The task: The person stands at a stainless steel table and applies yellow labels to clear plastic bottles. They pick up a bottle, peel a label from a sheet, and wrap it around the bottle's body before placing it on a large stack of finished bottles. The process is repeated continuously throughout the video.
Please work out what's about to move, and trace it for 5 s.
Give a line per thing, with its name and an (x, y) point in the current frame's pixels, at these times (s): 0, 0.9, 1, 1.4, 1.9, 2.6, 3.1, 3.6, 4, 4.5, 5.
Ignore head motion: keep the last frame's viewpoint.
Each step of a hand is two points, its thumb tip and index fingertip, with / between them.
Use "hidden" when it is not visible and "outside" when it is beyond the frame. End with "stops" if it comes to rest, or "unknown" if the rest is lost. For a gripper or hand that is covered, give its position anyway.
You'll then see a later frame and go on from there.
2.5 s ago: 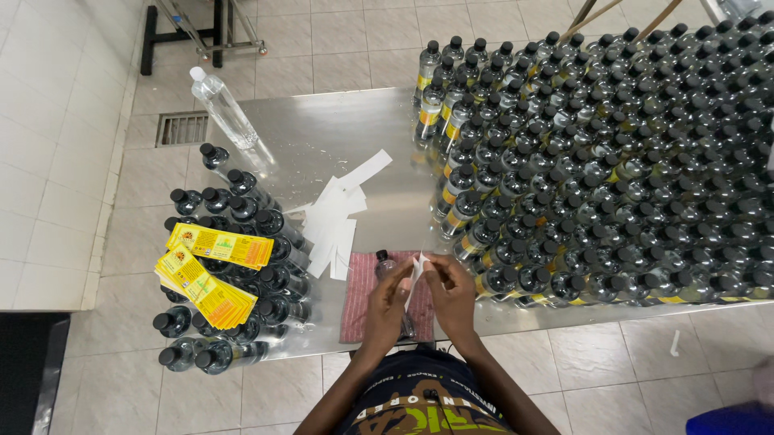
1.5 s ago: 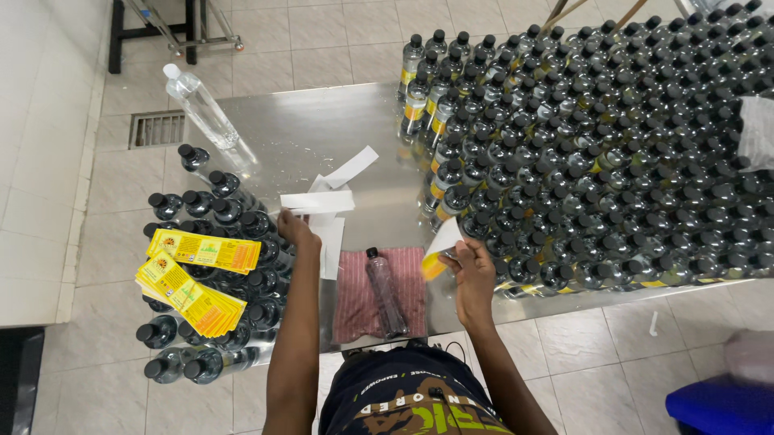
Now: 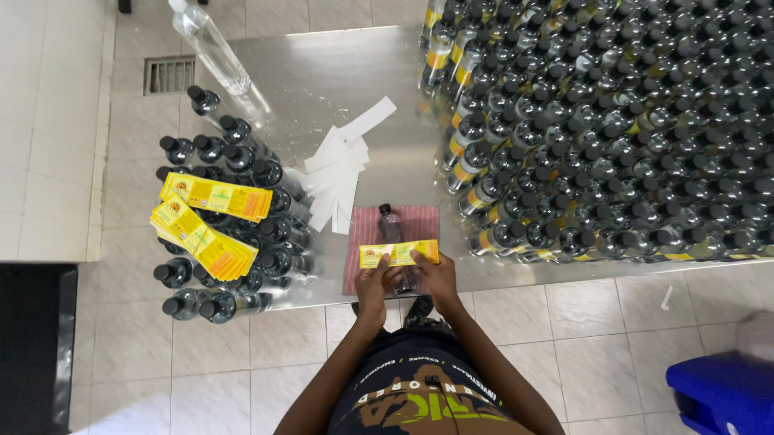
clear bottle with black cap: (395, 247) (395, 247) (395, 247) (395, 247) (395, 247) (394, 249) (395, 247) (394, 269) (408, 259) (400, 236) (402, 243)
yellow bottle label: (399, 254) (396, 247) (396, 247) (395, 246) (396, 246) (396, 248) (397, 246) (400, 276) (425, 288) (409, 251) (408, 254)
left hand: (389, 255)/(389, 258) (386, 251)/(386, 261) (386, 251)/(386, 261) (385, 251)/(384, 261) (385, 251)/(385, 262) (385, 252)/(386, 265) (370, 251)/(381, 257) (366, 196)/(372, 207) (410, 203)/(411, 213) (398, 184)/(400, 197) (386, 183)/(387, 193)
right hand: (408, 248)/(412, 253) (406, 242)/(410, 243) (405, 243)/(409, 243) (405, 244)/(410, 244) (405, 243)/(409, 244) (399, 248)/(404, 252) (396, 265)/(435, 237) (426, 259)/(420, 228) (423, 220)/(442, 172) (401, 237)/(435, 189) (403, 270)/(429, 223)

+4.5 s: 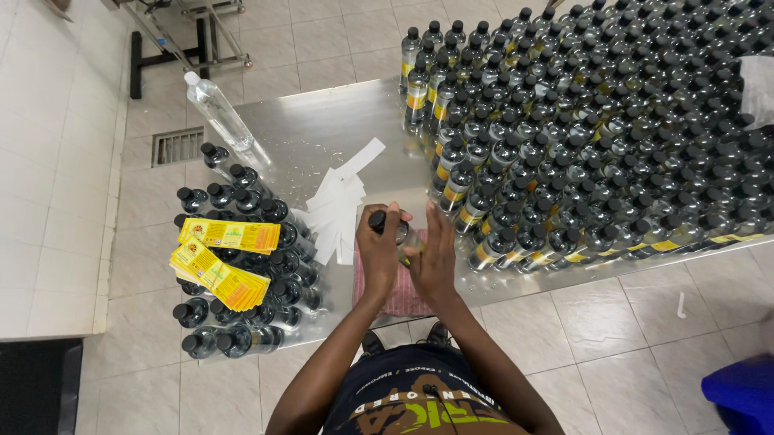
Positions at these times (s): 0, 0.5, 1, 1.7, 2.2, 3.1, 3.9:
clear bottle with black cap: (400, 245) (404, 255) (406, 251) (398, 254) (406, 239) (413, 129) (422, 108)
yellow bottle label: (410, 256) (409, 261) (412, 256) (408, 254) (413, 244) hidden (421, 113)
left hand: (394, 204)/(397, 216) (383, 205)/(385, 214) (384, 204)/(384, 211) (373, 203)/(394, 215) (360, 211)/(390, 219) (424, 116)/(400, 102) (383, 214)/(378, 201)
right hand: (402, 253)/(428, 207) (408, 287)/(427, 243) (415, 282)/(428, 241) (409, 280)/(404, 280) (409, 285)/(425, 243) (472, 316)/(470, 299) (402, 292)/(394, 282)

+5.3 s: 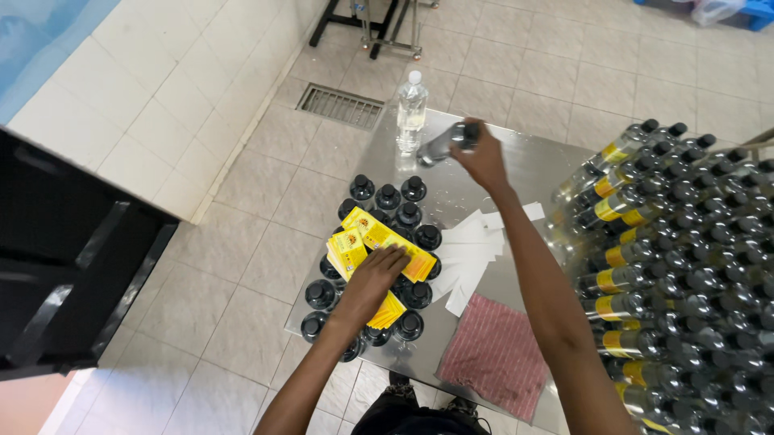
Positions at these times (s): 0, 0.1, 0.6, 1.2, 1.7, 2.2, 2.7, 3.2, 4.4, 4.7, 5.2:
clear bottle with black cap: (445, 144) (492, 147) (515, 342) (500, 357) stops
yellow bottle label: (388, 242) (388, 242) (394, 235) (405, 257) (575, 342) (581, 364) (589, 369) (565, 353) (550, 373) (566, 349) (627, 361)
white backing paper strip: hidden hidden hidden hidden hidden hidden hidden hidden (531, 352) (488, 290) (475, 239)
left hand: (384, 273)/(409, 257) (386, 275)/(409, 262) (403, 257)/(407, 248) (410, 249)/(410, 249) (528, 327)/(529, 331) (548, 341)/(549, 333) (554, 354)/(554, 347) (531, 326)/(531, 319) (531, 337)/(542, 331) (467, 256)/(468, 255) (536, 323)/(523, 298)
right hand: (448, 148)/(462, 122) (496, 151)/(519, 124) (508, 304)/(520, 299) (490, 328)/(512, 312) (541, 343)/(560, 316) (569, 372)/(571, 341) (593, 360)/(583, 361) (601, 390)/(593, 374) (546, 357)/(544, 347) (606, 387)/(606, 379) (644, 374)/(638, 367)

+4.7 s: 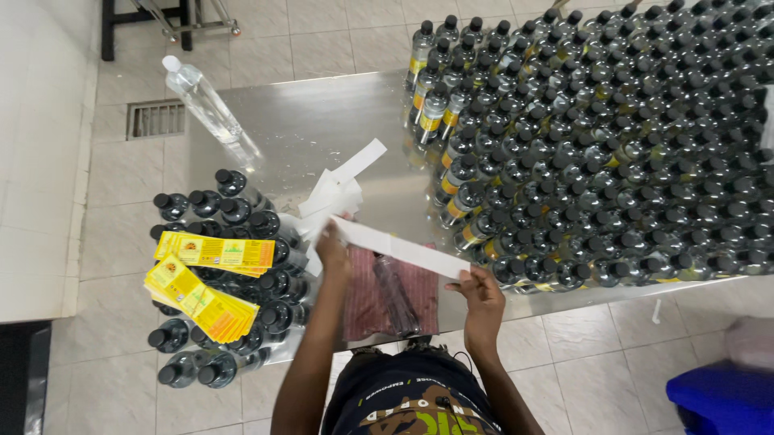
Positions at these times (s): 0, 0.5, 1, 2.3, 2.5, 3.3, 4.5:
yellow bottle label: (429, 260) (458, 249) (430, 260) (396, 297) (393, 292) stops
white backing paper strip: (365, 237) (328, 198) stops
left hand: (331, 216)/(335, 214) (397, 250)/(380, 234) (412, 262)/(410, 252) (382, 299)/(383, 306) stops
right hand: (464, 276)/(463, 269) (485, 251)/(481, 246) (449, 253)/(443, 236) (405, 289)/(410, 285) (403, 284)/(407, 281) stops

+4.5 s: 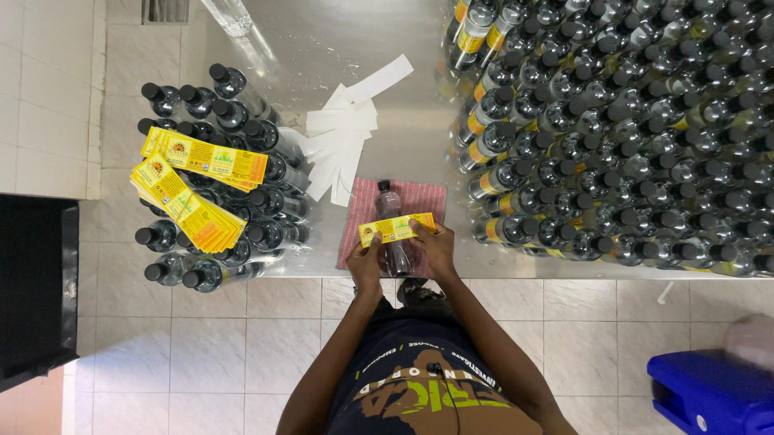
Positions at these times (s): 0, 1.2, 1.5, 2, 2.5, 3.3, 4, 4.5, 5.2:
clear bottle with black cap: (393, 228) (391, 228) (391, 219) (379, 273) (394, 261) (396, 249) (391, 226) (414, 226) (465, 85)
yellow bottle label: (397, 230) (390, 230) (385, 222) (394, 250) (406, 255) (412, 232) (404, 223) (415, 217) (435, 151)
left hand: (380, 232)/(380, 241) (382, 232)/(379, 236) (337, 223)/(349, 209) (385, 190)/(395, 159) (403, 190)/(410, 164) (371, 149)/(399, 143) (363, 159)/(399, 167) (368, 167)/(406, 158) (460, 82)/(454, 31)
right hand: (407, 220)/(413, 221) (381, 256)/(435, 225) (406, 256)/(445, 211) (430, 251)/(422, 207) (407, 227)/(448, 164) (410, 262)/(406, 246) (399, 253)/(412, 221) (405, 263)/(424, 210) (438, 286)/(447, 264)

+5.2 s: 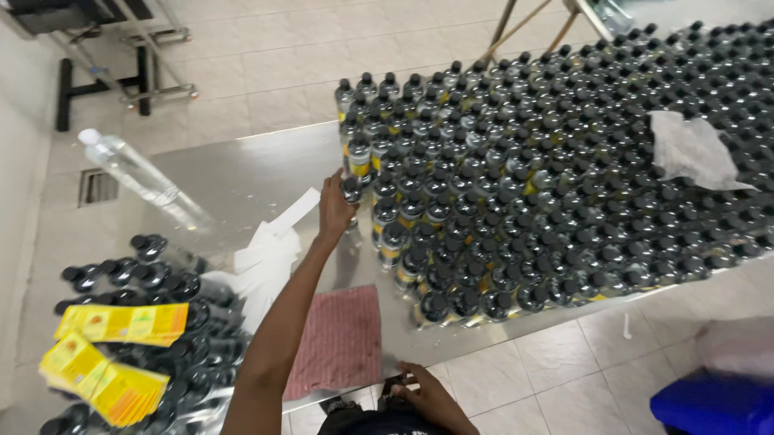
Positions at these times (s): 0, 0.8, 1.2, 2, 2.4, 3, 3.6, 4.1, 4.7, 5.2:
clear bottle with black cap: (353, 205) (345, 187) hidden hidden hidden hidden hidden hidden hidden hidden
clear bottle with black cap: (164, 254) (164, 254) (164, 254) (251, 234) (338, 334) (334, 359) stops
yellow bottle label: (342, 262) (344, 194) hidden hidden hidden hidden hidden hidden hidden hidden
yellow bottle label: (123, 323) (123, 323) (123, 323) (124, 320) (75, 340) (292, 310) (331, 308) (326, 312) (315, 345) (303, 338)
left hand: (360, 200)/(343, 166) (274, 311)/(270, 291) (181, 336)/(164, 313) (191, 315)/(186, 307) (110, 328)/(100, 316) (270, 313)/(271, 306) (335, 310)/(330, 302) (287, 309)/(284, 297) (310, 322)/(301, 304) (322, 346)/(313, 310)
right hand: (393, 387)/(398, 362) (319, 334)/(316, 327) (213, 252)/(186, 223) (251, 245)/(266, 214) (327, 335)/(336, 318) (310, 323)/(306, 304) (344, 316)/(343, 294) (374, 330)/(374, 324) (340, 318)/(337, 316) (329, 326)/(322, 319)

